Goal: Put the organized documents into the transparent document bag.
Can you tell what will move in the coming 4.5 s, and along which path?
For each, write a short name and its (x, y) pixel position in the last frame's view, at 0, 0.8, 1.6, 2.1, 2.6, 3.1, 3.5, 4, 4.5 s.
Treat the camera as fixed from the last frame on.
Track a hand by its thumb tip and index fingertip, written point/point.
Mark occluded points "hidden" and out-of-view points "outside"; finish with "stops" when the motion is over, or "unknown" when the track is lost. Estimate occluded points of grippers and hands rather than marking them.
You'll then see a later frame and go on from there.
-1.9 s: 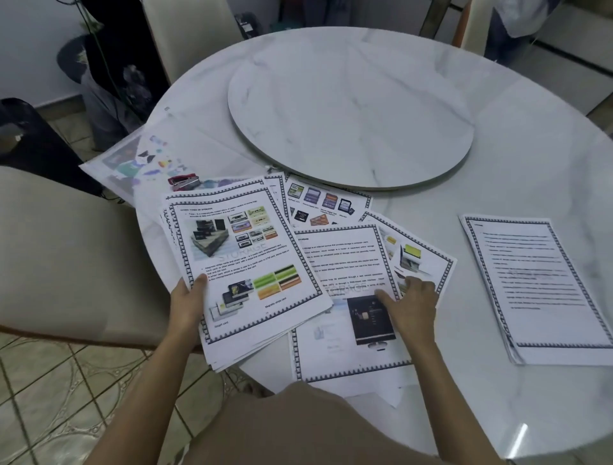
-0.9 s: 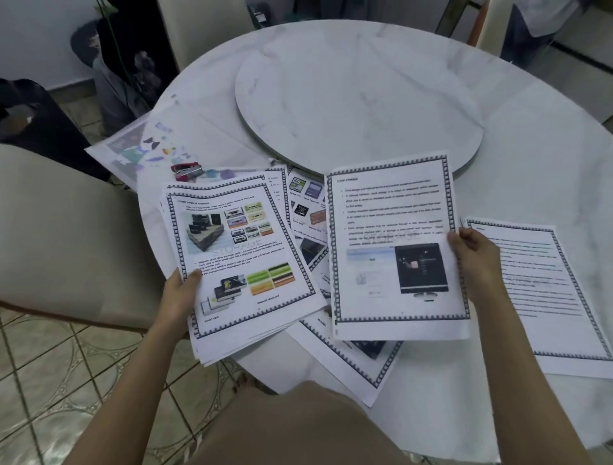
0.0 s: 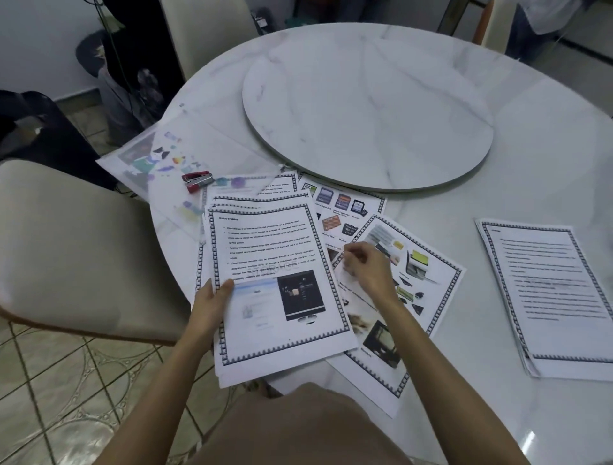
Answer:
printed sheet with black monitor picture: (276, 285) (269, 280) (244, 269) (256, 274) (256, 250) hidden hidden hidden hidden
printed sheet with card reader and microfilm pictures: (388, 307) (380, 307) (396, 292) (456, 253) (316, 285) (266, 276) (139, 219) (126, 215) (120, 216)
bulleted text sheet headed Optical Discs: (268, 184) (268, 184) (268, 184) (268, 184) (268, 184) (255, 212) (247, 230) (240, 232) (268, 234)
left hand: (231, 278)/(233, 271) (224, 277)/(225, 269) (199, 270)/(197, 266) (211, 271)/(211, 263) (243, 268)/(249, 258) (212, 271)/(219, 267) (81, 255)/(87, 239) (74, 249)/(76, 236) (70, 250)/(69, 237)
right hand: (346, 252)/(344, 247) (403, 248)/(409, 234) (438, 222)/(439, 228) (494, 178)/(490, 180) (342, 215)/(345, 217) (329, 200)/(318, 196) (294, 227)/(291, 219) (292, 231)/(303, 213) (329, 204)/(326, 205)

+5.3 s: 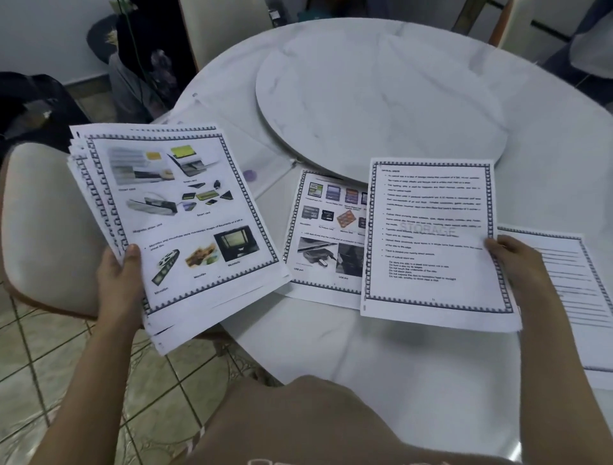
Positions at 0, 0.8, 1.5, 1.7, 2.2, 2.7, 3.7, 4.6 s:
printed sheet with card reader and microfilm pictures: (184, 221) (266, 249) hidden hidden hidden hidden hidden hidden
bulleted text sheet headed Optical Discs: (433, 240) (347, 254) (383, 271) (439, 265) (493, 269) (439, 269) (408, 270) (413, 259)
printed sheet with two server photos: hidden hidden (286, 274) (307, 277) (298, 277) (268, 240) (256, 245) (238, 227)
left hand: (131, 243)/(132, 233) (256, 255)/(266, 243) (286, 259)/(296, 262) (277, 259)/(283, 260) (262, 255)/(269, 256) (228, 217)/(239, 222) (206, 221)/(210, 222) (272, 231)/(274, 225)
right hand: (486, 240)/(482, 241) (392, 244)/(388, 250) (419, 273)/(418, 282) (475, 276)/(473, 273) (519, 295)/(522, 285) (481, 273)/(490, 271) (467, 292)/(474, 298) (469, 286)/(466, 279)

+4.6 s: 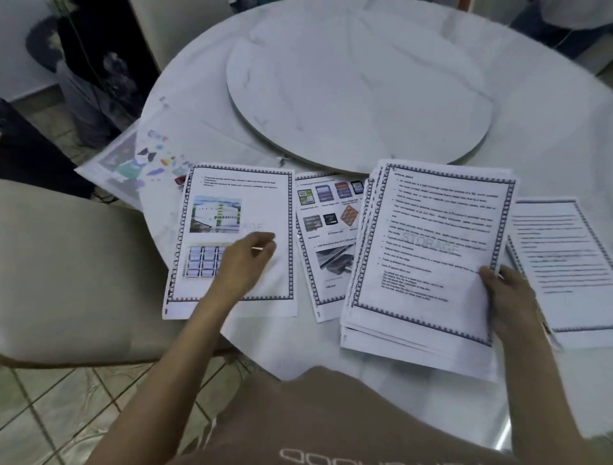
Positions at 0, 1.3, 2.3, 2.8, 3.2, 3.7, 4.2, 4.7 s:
bulleted text sheet headed Optical Discs: (431, 254) (502, 254) (443, 287) (493, 283) (504, 278) (498, 275) (491, 272) (490, 276)
printed sheet with blue table: hidden (368, 273) (375, 294) (403, 306) (407, 312) (372, 258) (369, 253) (374, 263)
left hand: (273, 239)/(273, 232) (321, 275)/(320, 284) (375, 301)/(375, 291) (383, 310)/(376, 292) (384, 314)/(388, 304) (321, 266)/(315, 255) (318, 257)/(315, 240) (322, 262)/(321, 234)
right hand: (481, 267)/(477, 260) (558, 268)/(554, 264) (496, 298)/(491, 292) (546, 303)/(546, 292) (553, 305)/(553, 299) (547, 301)/(549, 296) (542, 295)/(545, 289) (541, 295)/(542, 288)

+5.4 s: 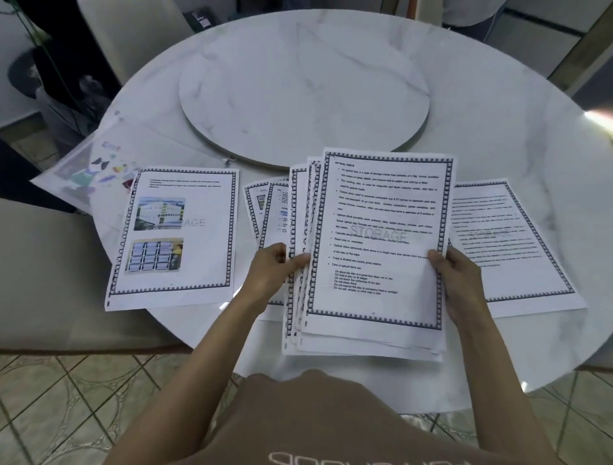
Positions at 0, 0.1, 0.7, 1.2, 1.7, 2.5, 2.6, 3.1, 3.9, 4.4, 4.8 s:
printed sheet with cassette and colored card pictures: hidden hidden hidden hidden hidden (317, 254) (319, 258) (279, 245) (279, 245) hidden hidden
printed sheet with black monitor picture: hidden hidden hidden hidden hidden hidden hidden hidden (322, 265) (317, 276) (291, 344)
bulleted text sheet headed Optical Discs: (379, 244) (388, 242) (464, 227) (403, 240) (388, 250) (491, 245) (485, 248) (409, 244) (420, 231) (468, 234) (427, 231)
mostly blank sheet with short bullet list: (297, 257) (298, 257) (311, 262) (293, 236) (293, 236) (293, 236) (293, 236) hidden hidden hidden hidden
left hand: (308, 255)/(285, 265) (304, 252)/(279, 262) (265, 252)/(265, 245) (319, 248)/(329, 242) (313, 255)/(315, 259) (269, 256)/(264, 251) (267, 250)/(260, 237) (333, 258)/(336, 261) (298, 255)/(282, 266) (270, 261)/(271, 269) (300, 239)/(303, 230)
right hand: (429, 250)/(425, 244) (439, 246)/(434, 245) (512, 245)/(510, 254) (452, 253)/(448, 250) (438, 259)/(436, 256) (535, 274)/(536, 275) (533, 276)/(534, 278) (454, 260)/(453, 257) (464, 250)/(464, 258) (512, 265)/(511, 271) (470, 251)/(467, 252)

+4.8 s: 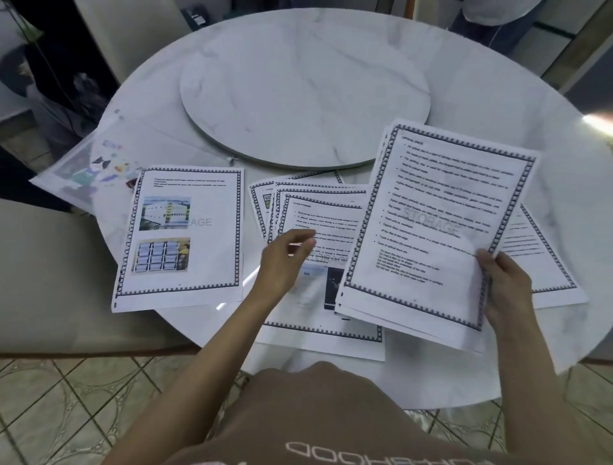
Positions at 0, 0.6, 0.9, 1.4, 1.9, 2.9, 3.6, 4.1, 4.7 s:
printed sheet with card reader and microfilm pictures: hidden (343, 240) (346, 255) (330, 258) (237, 233) (194, 233) (195, 236) (201, 233) (189, 233)
bulleted text sheet headed Optical Discs: (436, 228) (420, 230) (470, 222) (472, 227) (439, 225) (316, 220) (298, 216) (305, 214) (361, 220)
printed sheet with two server photos: (182, 235) (182, 235) (182, 235) (182, 235) (182, 235) (130, 224) (126, 225) (130, 222) (125, 216)
left hand: (312, 238)/(314, 228) (327, 250)/(316, 259) (297, 257)/(290, 265) (282, 253)/(282, 252) (182, 240)/(180, 237) (126, 235)/(121, 228) (136, 236)/(128, 232) (149, 231)/(131, 227) (117, 220)/(115, 209)
right hand: (479, 248)/(477, 249) (467, 240)/(466, 255) (526, 246)/(513, 246) (518, 248)/(511, 251) (481, 244)/(479, 245) (351, 224)/(355, 236) (334, 218)/(336, 231) (345, 223)/(341, 223) (397, 233)/(400, 245)

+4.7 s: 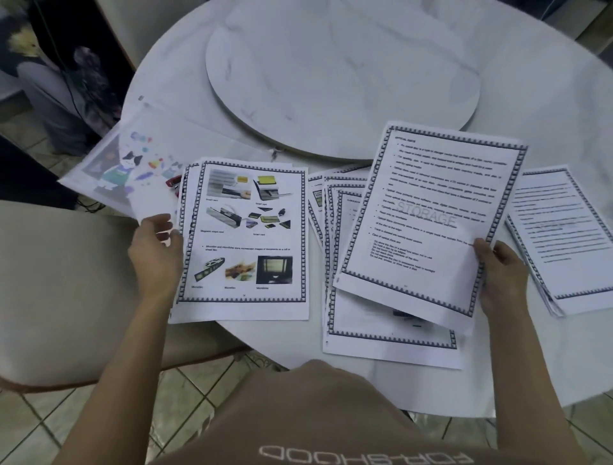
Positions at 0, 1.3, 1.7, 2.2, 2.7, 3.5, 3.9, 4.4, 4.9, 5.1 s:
printed sheet with cassette and colored card pictures: hidden hidden hidden (385, 257) (388, 250) (330, 225) (267, 230) (257, 242) stops
printed sheet with card reader and microfilm pictures: (244, 238) (236, 298) (236, 298) (236, 298) (236, 298) (236, 298) hidden hidden hidden hidden
bulleted text sheet headed Optical Discs: (431, 221) (417, 290) (410, 264) (278, 197) (266, 185) (152, 123) (106, 110) (128, 133) (252, 182) (308, 213)
printed sheet with two server photos: (185, 225) (210, 235) (210, 235) hidden hidden hidden hidden hidden hidden hidden
left hand: (171, 228)/(166, 215) (363, 258)/(350, 250) (355, 251)/(346, 233) (230, 209)/(225, 195) (216, 204)/(219, 192) (105, 166)/(113, 151) (59, 157)/(64, 139) (84, 169)/(87, 153) (200, 188)/(208, 179) (261, 206)/(263, 202)
right hand: (475, 236)/(479, 249) (458, 274)/(451, 274) (462, 250)/(455, 244) (425, 273)/(443, 258) (441, 265)/(441, 262) (381, 243)/(377, 245) (319, 246)/(322, 239) (334, 240)/(335, 231) (399, 214)/(382, 219) (415, 217)/(406, 217)

